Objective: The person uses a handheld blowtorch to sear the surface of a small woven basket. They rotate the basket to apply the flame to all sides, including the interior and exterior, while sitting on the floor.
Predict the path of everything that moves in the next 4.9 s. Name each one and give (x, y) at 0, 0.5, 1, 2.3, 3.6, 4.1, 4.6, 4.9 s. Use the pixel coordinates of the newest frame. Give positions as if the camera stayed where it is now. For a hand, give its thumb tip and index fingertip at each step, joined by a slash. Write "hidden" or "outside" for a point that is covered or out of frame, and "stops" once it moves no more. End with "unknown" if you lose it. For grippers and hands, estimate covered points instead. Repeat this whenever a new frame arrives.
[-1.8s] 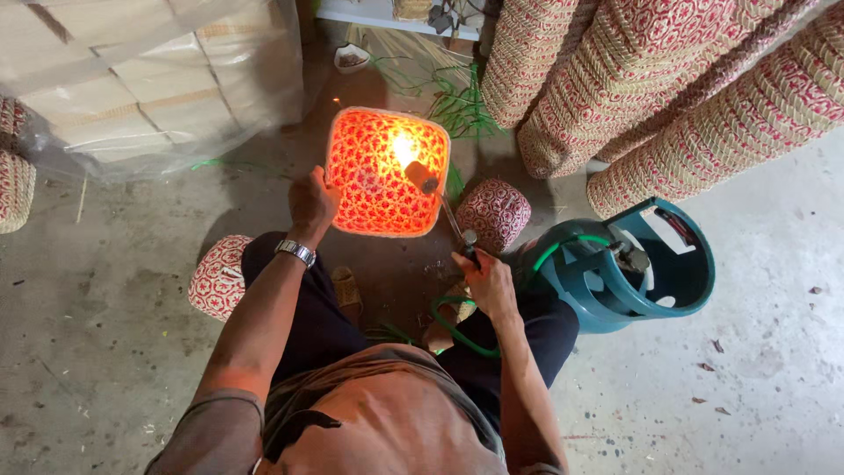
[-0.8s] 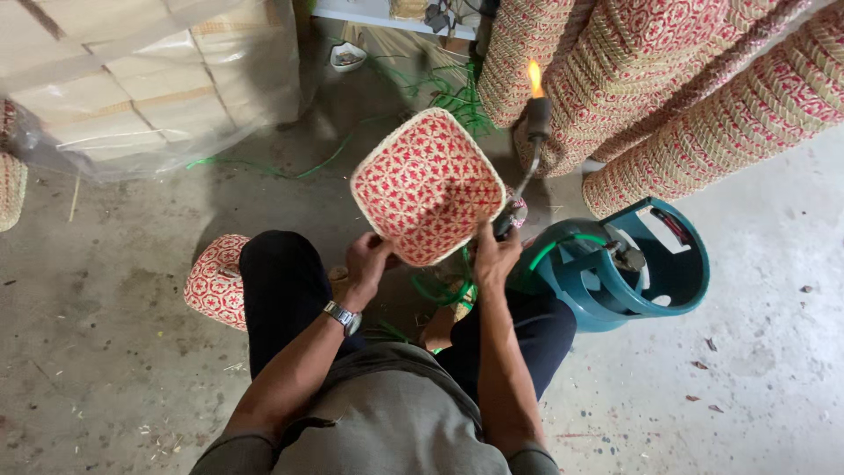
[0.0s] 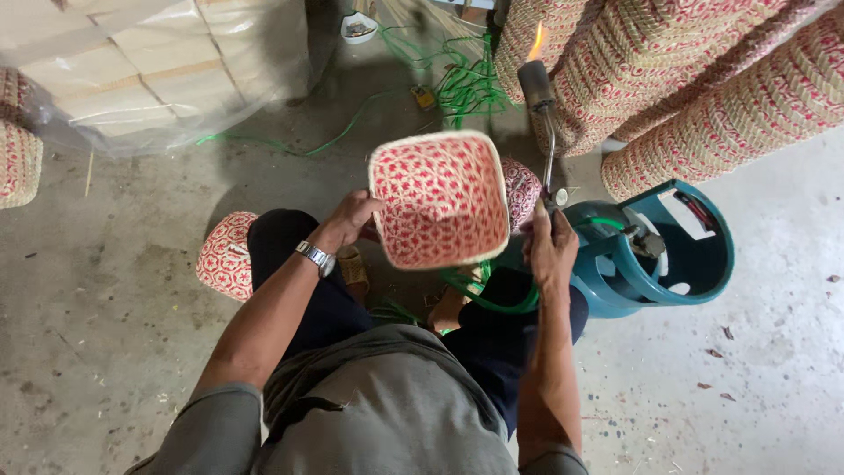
red and cream woven basket: (439, 199) (417, 159) (384, 137) (346, 114) (326, 99) (367, 122) (385, 131) (405, 144)
gas blowtorch with green hose: (549, 156) (421, 209) (446, 196) (412, 190) (451, 193) (478, 189) (459, 192) (434, 176)
left hand: (385, 205)/(390, 206) (368, 191)/(374, 186) (352, 183)/(351, 167) (330, 184)/(316, 169) (314, 160)/(313, 166) (334, 167)/(326, 159) (350, 180)/(347, 171) (366, 186)/(363, 179)
right hand: (535, 206)/(530, 222) (446, 250)/(450, 243) (448, 236)/(463, 242) (430, 235)/(439, 231) (472, 250)/(473, 237) (486, 239)/(495, 236) (467, 227)/(479, 228) (451, 219)/(462, 206)

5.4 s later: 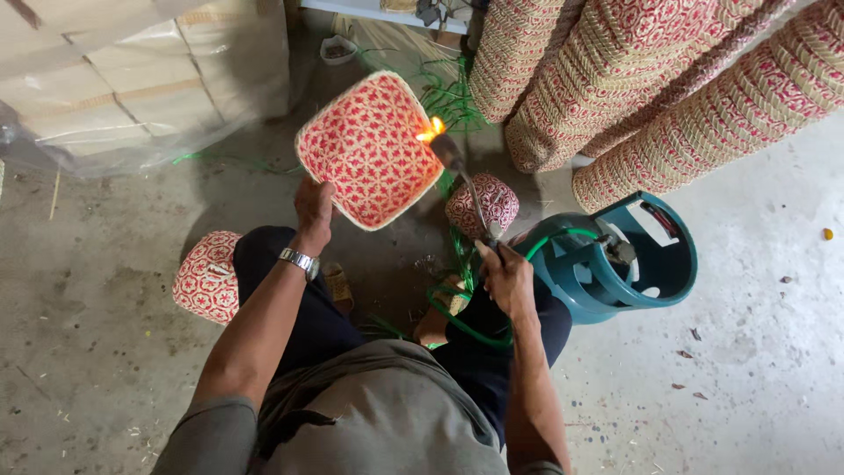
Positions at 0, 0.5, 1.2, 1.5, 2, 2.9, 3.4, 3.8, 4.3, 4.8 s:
red and cream woven basket: (371, 149) (390, 163) (372, 156) (357, 146) (354, 131) (356, 158) (321, 155) (318, 163) (300, 143) (285, 118)
gas blowtorch with green hose: (475, 201) (448, 184) (468, 197) (489, 211) (478, 208) (484, 187) (475, 181) stops
left hand: (329, 182)/(331, 175) (345, 186)/(349, 182) (321, 130)/(315, 131) (328, 106)/(322, 102) (364, 96)/(365, 75) (330, 145)/(326, 154) (266, 135)/(270, 142) (270, 136)/(265, 133) (210, 118)/(222, 127) (197, 128)/(225, 112)
right hand: (481, 246)/(482, 263) (454, 233)/(456, 236) (485, 257)/(483, 273) (505, 264)/(500, 280) (503, 268)/(494, 276) (518, 238)/(513, 249) (517, 230)/(514, 247) (517, 234)/(512, 247) (520, 240)/(517, 257) (512, 241)/(508, 258)

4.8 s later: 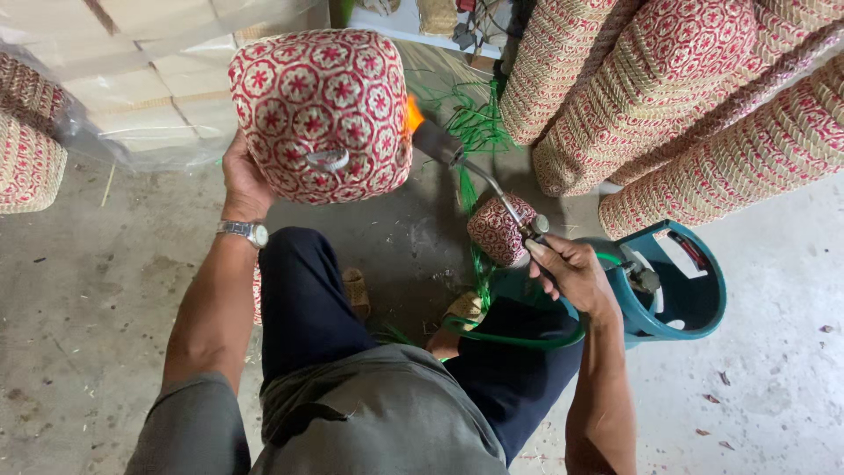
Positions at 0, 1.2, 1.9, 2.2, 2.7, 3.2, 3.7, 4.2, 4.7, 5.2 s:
red and cream woven basket: (322, 116) (334, 99) (345, 113) (355, 141) (361, 140) (376, 128) (346, 120) (346, 110) (342, 112) (345, 132)
gas blowtorch with green hose: (498, 190) (488, 196) (488, 201) (497, 180) (482, 189) (461, 200) (473, 212) (455, 208) (506, 196) (498, 194)
left hand: (242, 121)/(268, 107) (268, 126)/(285, 110) (277, 105)/(285, 105) (305, 117)/(306, 123) (313, 126)/(314, 146) (337, 142)/(350, 132) (301, 136)/(311, 122) (290, 138)/(300, 125) (256, 105)/(265, 96) (298, 109)/(304, 109)
right hand: (534, 247)/(529, 264) (511, 256)/(509, 274) (518, 251)/(518, 271) (529, 230)/(522, 246) (510, 239)/(514, 260) (488, 247)/(489, 260) (496, 259)/(492, 266) (497, 259)/(487, 259) (541, 252)/(531, 264) (530, 241)/(523, 254)

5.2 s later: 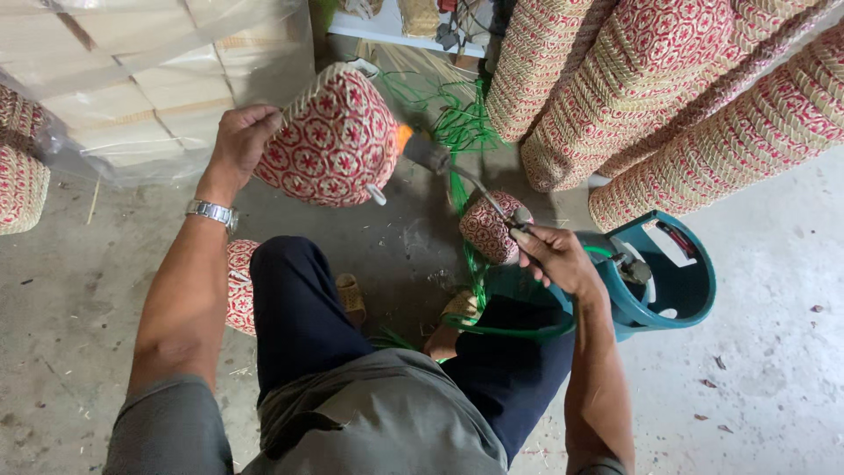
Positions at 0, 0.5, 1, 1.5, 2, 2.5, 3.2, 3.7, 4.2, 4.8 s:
red and cream woven basket: (330, 137) (323, 116) (362, 141) (330, 121) (333, 116) (162, 238) (222, 290) (218, 281) (230, 276) (242, 264)
gas blowtorch with green hose: (484, 191) (473, 223) (458, 188) (469, 209) (455, 184) (477, 181) (440, 194) (433, 186) (445, 194) (516, 194)
left hand: (281, 117)/(287, 117) (243, 126)/(251, 118) (320, 143)/(330, 141) (278, 145)/(286, 126) (270, 126)/(281, 117) (127, 281)/(129, 264) (208, 329)/(208, 317) (248, 281)/(212, 273) (253, 293)/(239, 261) (281, 338)/(261, 315)
right hand: (519, 236)/(512, 250) (514, 260)/(509, 272) (494, 232)/(491, 244) (509, 247)/(504, 259) (504, 224)/(503, 237) (499, 227)/(497, 243) (466, 239)/(468, 254) (456, 237)/(457, 248) (461, 241)/(463, 252) (507, 250)/(504, 262)

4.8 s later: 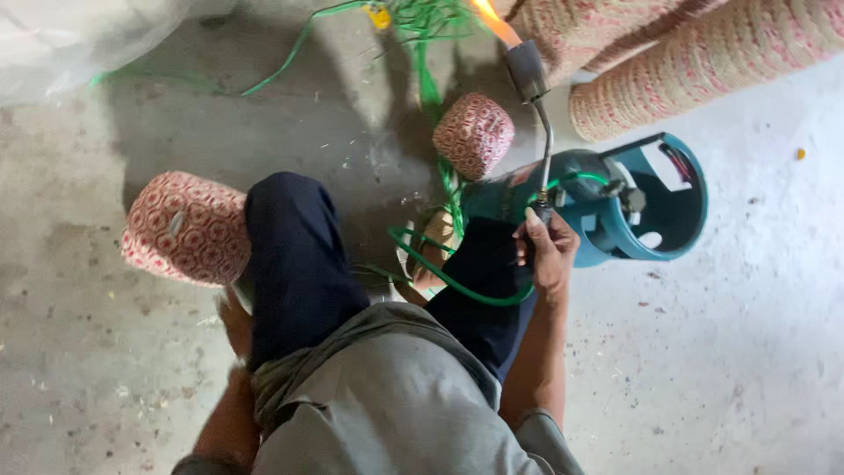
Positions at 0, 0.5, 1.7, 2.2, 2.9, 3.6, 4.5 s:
red and cream woven basket: (473, 135) (473, 135) (473, 135) (481, 143) (470, 136) (338, 50) (293, 1)
gas blowtorch with green hose: (547, 145) (576, 138) (561, 64) (552, 58) (571, 47) (549, 99) (491, 146)
left hand: (260, 307)/(230, 284) (245, 284)/(220, 267) (494, 171)/(498, 145) (500, 167)/(497, 148) (488, 116)/(477, 110) (336, 87)/(311, 66) (295, 58)/(232, 19)
right hand: (533, 215)/(526, 227) (548, 204)/(541, 213) (556, 134)/(554, 129) (551, 127)/(550, 123) (566, 111)/(560, 114) (538, 163)/(527, 179) (508, 215)/(505, 224)

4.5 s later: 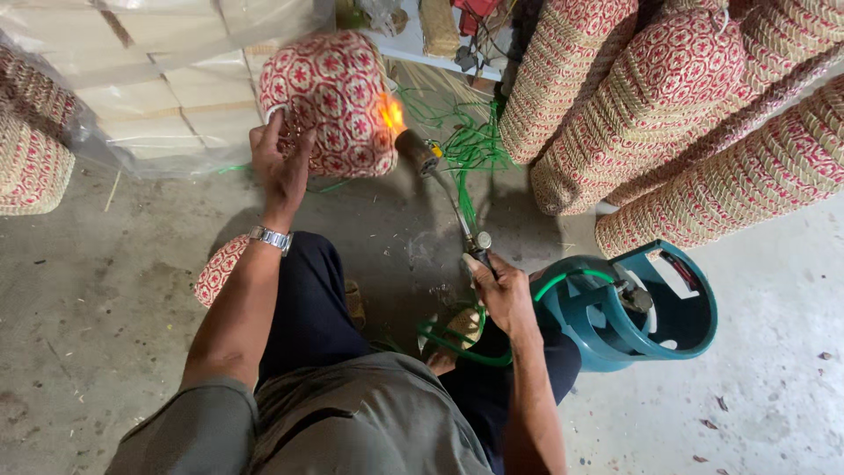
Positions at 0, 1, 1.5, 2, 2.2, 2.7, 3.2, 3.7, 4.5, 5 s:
red and cream woven basket: (328, 106) (343, 151) (340, 174) (342, 165) (338, 150) (383, 176) (419, 204) (454, 253) (429, 197) (408, 171)
gas blowtorch with green hose: (455, 205) (514, 210) (530, 201) (525, 196) (508, 219) (513, 196) (535, 194) (568, 175) (437, 236) (451, 220)
left hand: (313, 134)/(280, 111) (308, 114)/(306, 97) (294, 122)/(307, 111) (272, 118)/(306, 110) (273, 119)/(310, 108) (328, 157)/(360, 150) (379, 202)/(406, 199) (389, 235)/(399, 214) (386, 230)/(391, 219) (376, 223)/(378, 210)
right hand: (468, 263)/(469, 274) (557, 265)/(555, 283) (572, 254)/(570, 273) (558, 250)/(558, 271) (544, 265)/(539, 275) (516, 247)/(513, 259) (484, 239)/(489, 247) (525, 228)/(544, 240) (455, 276)/(464, 269) (458, 267)/(470, 262)

